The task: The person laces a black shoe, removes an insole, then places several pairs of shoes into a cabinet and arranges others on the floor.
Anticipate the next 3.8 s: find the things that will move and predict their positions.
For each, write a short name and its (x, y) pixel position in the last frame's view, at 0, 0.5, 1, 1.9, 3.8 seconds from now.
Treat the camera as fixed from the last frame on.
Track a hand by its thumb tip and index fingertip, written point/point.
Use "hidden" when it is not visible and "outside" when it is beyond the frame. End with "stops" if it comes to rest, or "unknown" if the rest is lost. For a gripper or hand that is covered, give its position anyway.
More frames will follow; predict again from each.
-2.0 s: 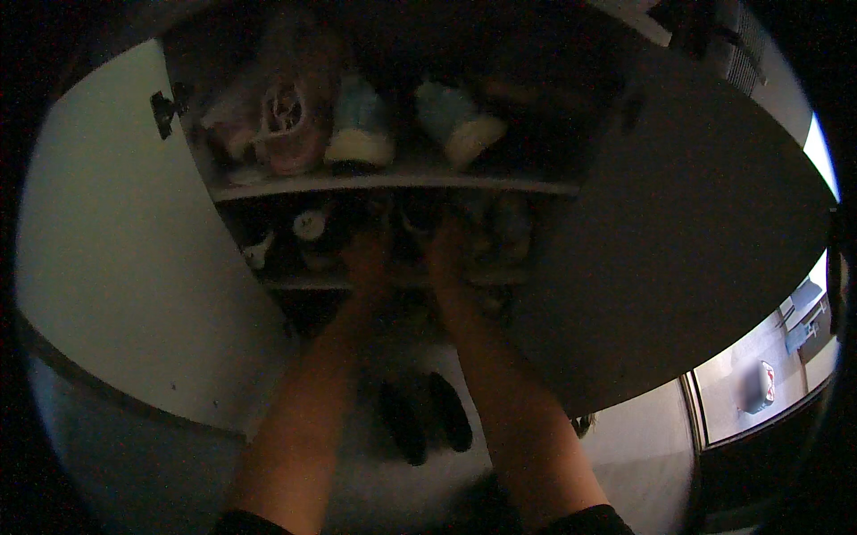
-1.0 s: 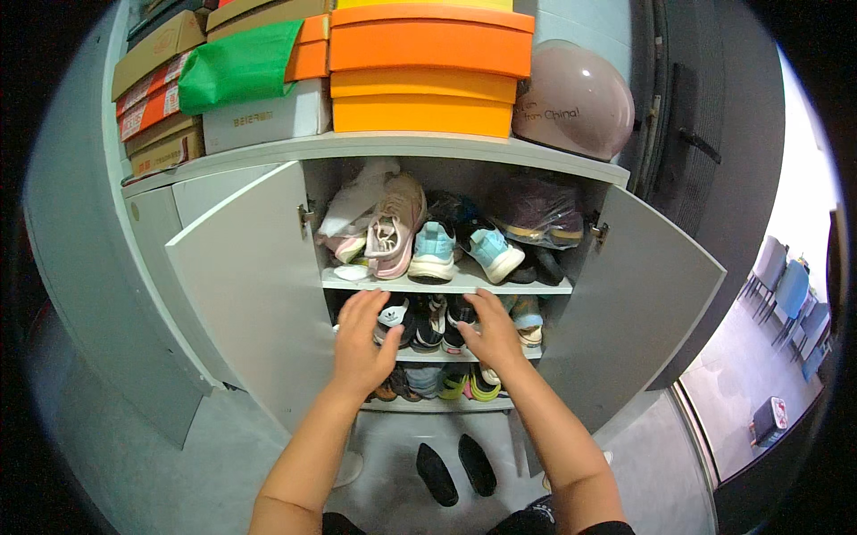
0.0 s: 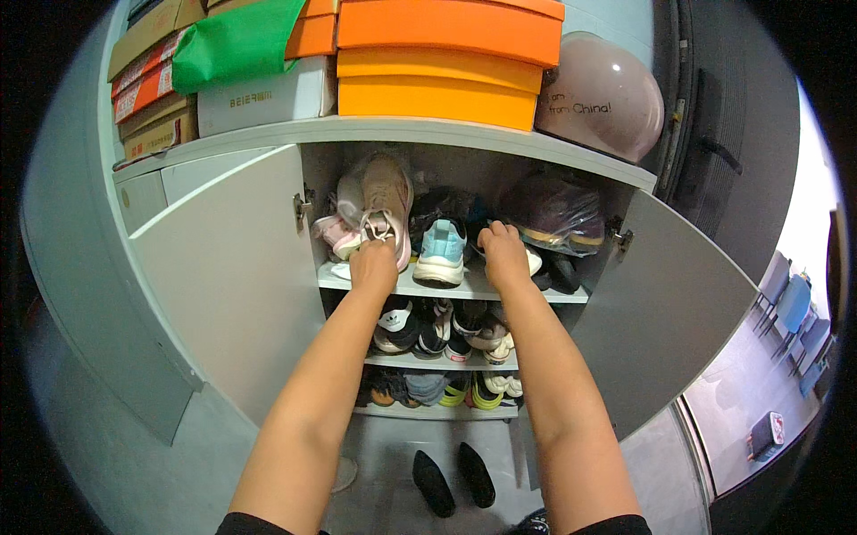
turquoise-heeled sneaker: (441, 250) (448, 253) (453, 263) (445, 259) (444, 252)
turquoise-heeled sneaker: (516, 251) (501, 253) (512, 272) (485, 253) (492, 257)
left hand: (388, 253)/(387, 245) (444, 251)/(446, 231) (449, 336)/(465, 321) (457, 244)/(458, 229) (505, 345)/(516, 319)
right hand: (488, 251)/(481, 240) (491, 244)/(495, 225) (507, 310)/(514, 293) (470, 210)/(472, 199) (535, 324)/(542, 310)

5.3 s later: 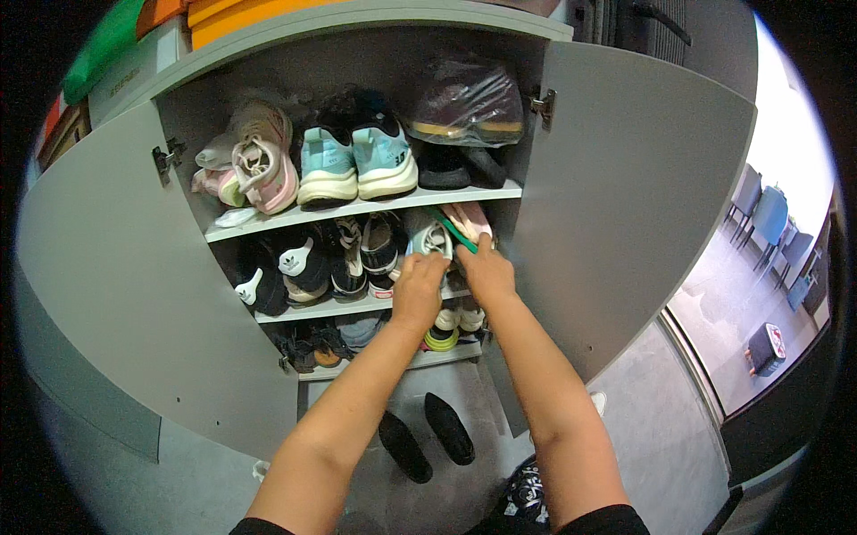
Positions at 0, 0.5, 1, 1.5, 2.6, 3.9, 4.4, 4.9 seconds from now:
pink flip-flops with green straps: (465, 225) (470, 227) (468, 229) (466, 219) (463, 210) (469, 197) stops
pair of white sandals: (458, 317) (458, 317) (458, 317) (458, 317) (458, 317) (448, 316) (452, 336) (455, 310)
left hand: (432, 278)/(446, 261) (431, 289)/(443, 281) (421, 294)/(428, 290) (435, 296)/(438, 258) (420, 329)/(423, 291) (434, 343)/(423, 323) (440, 377)/(439, 367) (416, 381)/(409, 360)
right hand: (470, 264)/(463, 250) (479, 269)/(471, 254) (474, 277)/(469, 263) (463, 245)/(464, 243) (452, 248)/(455, 225) (444, 338)/(445, 332) (443, 380)/(452, 372) (458, 313)/(460, 308)

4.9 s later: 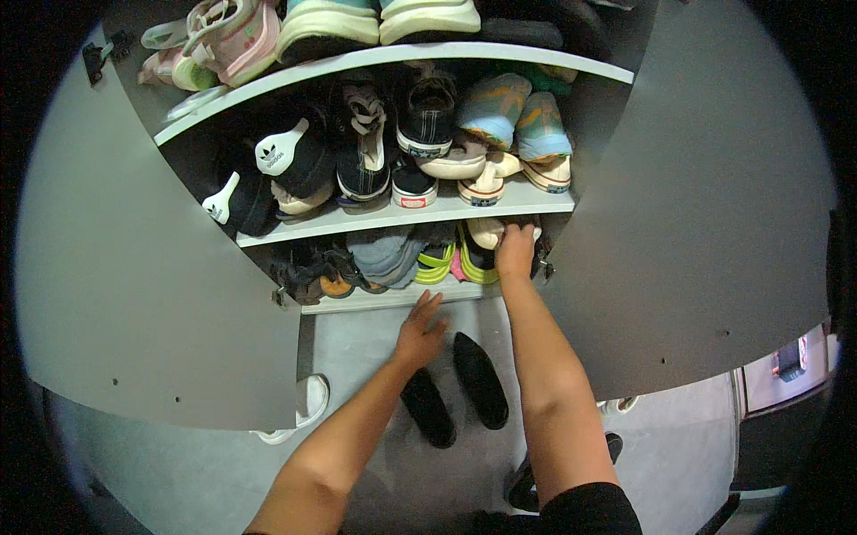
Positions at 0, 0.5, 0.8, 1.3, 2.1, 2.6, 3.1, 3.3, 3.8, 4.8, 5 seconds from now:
grey marble-pattern cabinet door: (127, 254) (127, 254) (127, 254) (127, 254) (183, 169) (194, 132) (253, 106) (265, 103) (254, 87) (286, 195) (286, 195)
grey wood-grain cabinet door: (703, 214) (703, 214) (703, 214) (703, 214) (735, 167) (674, 142) (570, 39) (543, 48) (504, 128) stops
grey-blue slippers: (384, 257) (381, 257) (374, 253) (361, 271) (361, 271) (361, 271) hidden hidden hidden hidden hidden
white sneaker: (276, 435) (276, 435) (276, 435) (276, 435) (276, 435) (276, 435) (276, 435) (276, 435) (276, 435) (276, 435) (288, 410)
left hand: (445, 322)/(439, 293) (380, 285)/(360, 271) (383, 294)/(364, 267) (329, 449)/(326, 426) (280, 390)/(242, 386) (302, 394)/(248, 370) (397, 311)/(325, 245) (394, 269)/(345, 199) (372, 239)/(350, 177) (339, 450)/(344, 424) (274, 442)/(273, 428)
right hand: (505, 237)/(507, 231) (398, 293)/(401, 281) (398, 267)/(403, 263) (462, 342)/(477, 324) (656, 328)/(667, 325) (524, 344)/(572, 317) (444, 300)/(478, 245) (415, 271)/(449, 214) (382, 241)/(435, 183) (369, 417)/(365, 401) (366, 452)/(363, 436)

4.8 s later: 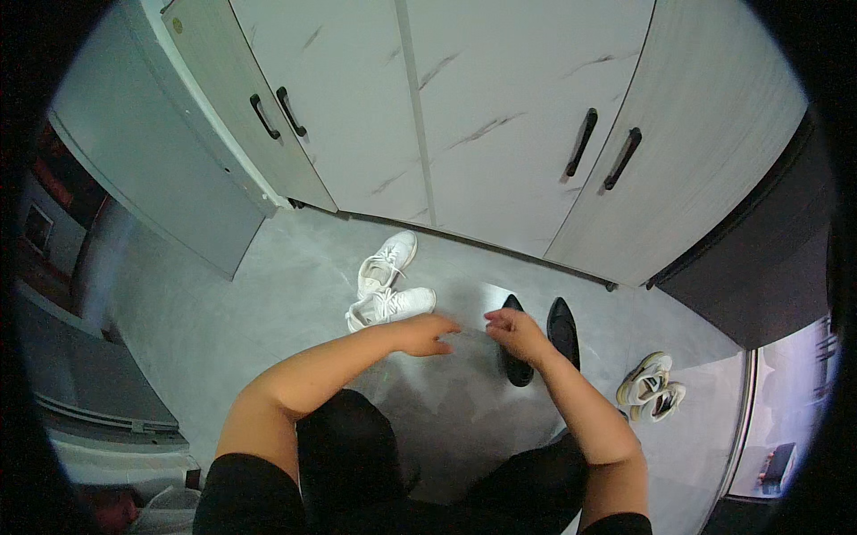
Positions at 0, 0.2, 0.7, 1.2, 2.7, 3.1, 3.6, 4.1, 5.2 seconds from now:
white sneaker: (387, 262) (387, 262) (376, 263) (383, 283) (639, 420) (659, 383) (642, 362) (653, 368) (635, 361)
white sneaker: (391, 308) (397, 311) (443, 310) (438, 330) (617, 343) (617, 316) (603, 317) (599, 323) (592, 321)
pair of black sneakers with white laces: (608, 443) (608, 443) (608, 443) (608, 443) (592, 449) (637, 462) (648, 458) (637, 461) (620, 447)
left hand: (449, 353)/(458, 334) (364, 337)/(366, 324) (400, 308)/(403, 297) (374, 329)/(393, 315) (641, 376)/(631, 364) (654, 352)/(644, 338) (628, 374)/(623, 351) (628, 389)/(632, 359) (615, 401)/(614, 388)
right hand: (488, 332)/(487, 318) (467, 364)/(466, 350) (456, 384)/(460, 375) (399, 368)/(405, 358) (553, 471)/(571, 465) (618, 460)/(628, 464) (629, 447)/(656, 429) (624, 438)/(652, 421) (630, 392)/(647, 393)

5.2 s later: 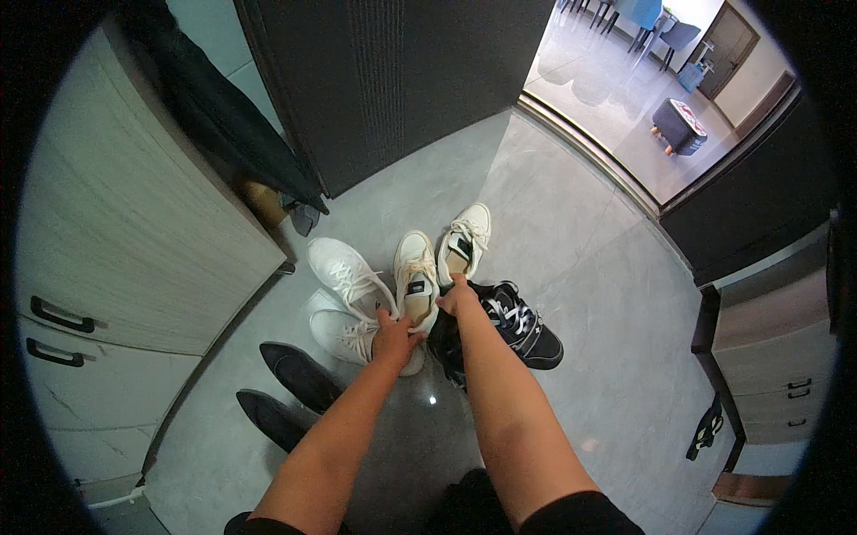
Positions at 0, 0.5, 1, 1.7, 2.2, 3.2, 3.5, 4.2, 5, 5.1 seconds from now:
white sneaker: (348, 332) (380, 357) (338, 412) hidden outside outside outside outside outside outside
white sneaker: (349, 277) (347, 292) (338, 294) outside outside outside outside outside outside outside
cream sneaker with yellow sole: (416, 280) (411, 289) (430, 329) (746, 138) outside outside outside outside outside outside
cream sneaker with yellow sole: (463, 246) (472, 243) (506, 307) (766, 240) (741, 44) outside outside outside outside outside
pair of black sneakers with white laces: (502, 332) (519, 325) (516, 411) (796, 349) (773, 69) outside outside outside outside outside
left hand: (424, 336)/(409, 325) (403, 319)/(387, 308) (404, 384)/(382, 367) (801, 201)/(710, 211) outside outside outside outside outside outside
right hand: (433, 303)/(455, 276) (456, 287)/(465, 283) (515, 369)/(511, 366) (751, 338)/(733, 338) (760, 87)/(752, 93) (694, 10)/(696, 14) outside outside outside outside

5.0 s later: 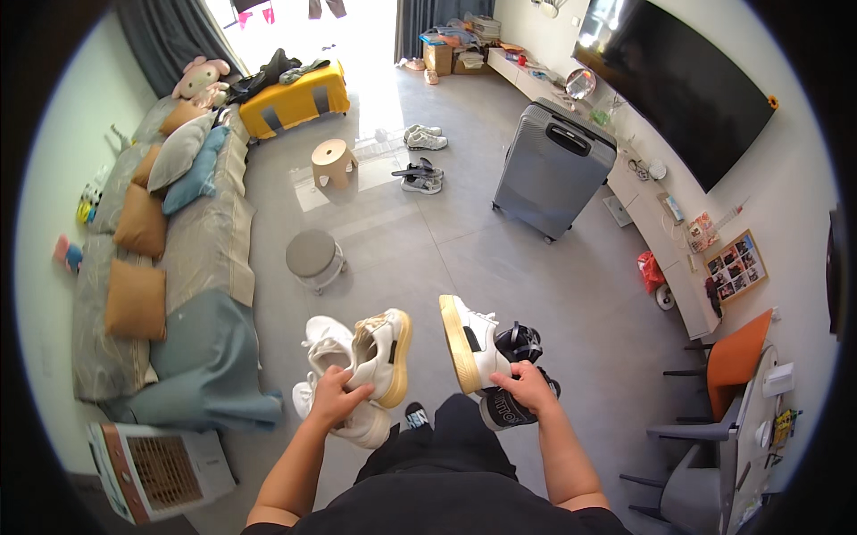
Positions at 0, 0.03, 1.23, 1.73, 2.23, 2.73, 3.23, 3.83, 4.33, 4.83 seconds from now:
white sneaker: (341, 415) (342, 397) (392, 188) (390, 210) stops
white sneaker: (329, 348) (334, 328) (417, 187) (411, 205) stops
cream sneaker with yellow sole: (382, 356) (384, 340) (414, 213) (415, 229) (421, 217) stops
cream sneaker with yellow sole: (473, 344) (472, 332) (442, 206) (440, 233) (434, 227) stops
pair of black sneakers with white laces: (518, 379) (517, 368) (462, 233) (459, 258) (457, 251) stops
dark insole: (424, 166) (424, 166) (424, 166) (424, 166) (424, 166) (424, 166) (424, 166) (424, 166) (426, 169) (412, 182)
left hand: (369, 390)/(353, 388) (371, 372)/(356, 369) (403, 211)/(404, 211) (394, 231)/(395, 229) (400, 233)/(407, 228) (369, 183)/(370, 181) (373, 137)/(374, 140) (377, 117)/(379, 119) (393, 143)/(393, 146) (397, 164)/(397, 167)
right hand: (491, 377)/(495, 378) (491, 365)/(495, 366) (440, 228)/(447, 233) (433, 260)/(437, 262) (426, 254)/(431, 255) (406, 262)/(409, 269) (397, 197)/(398, 201) (393, 154)/(394, 159) (419, 185)/(418, 191) (388, 179)/(383, 188)

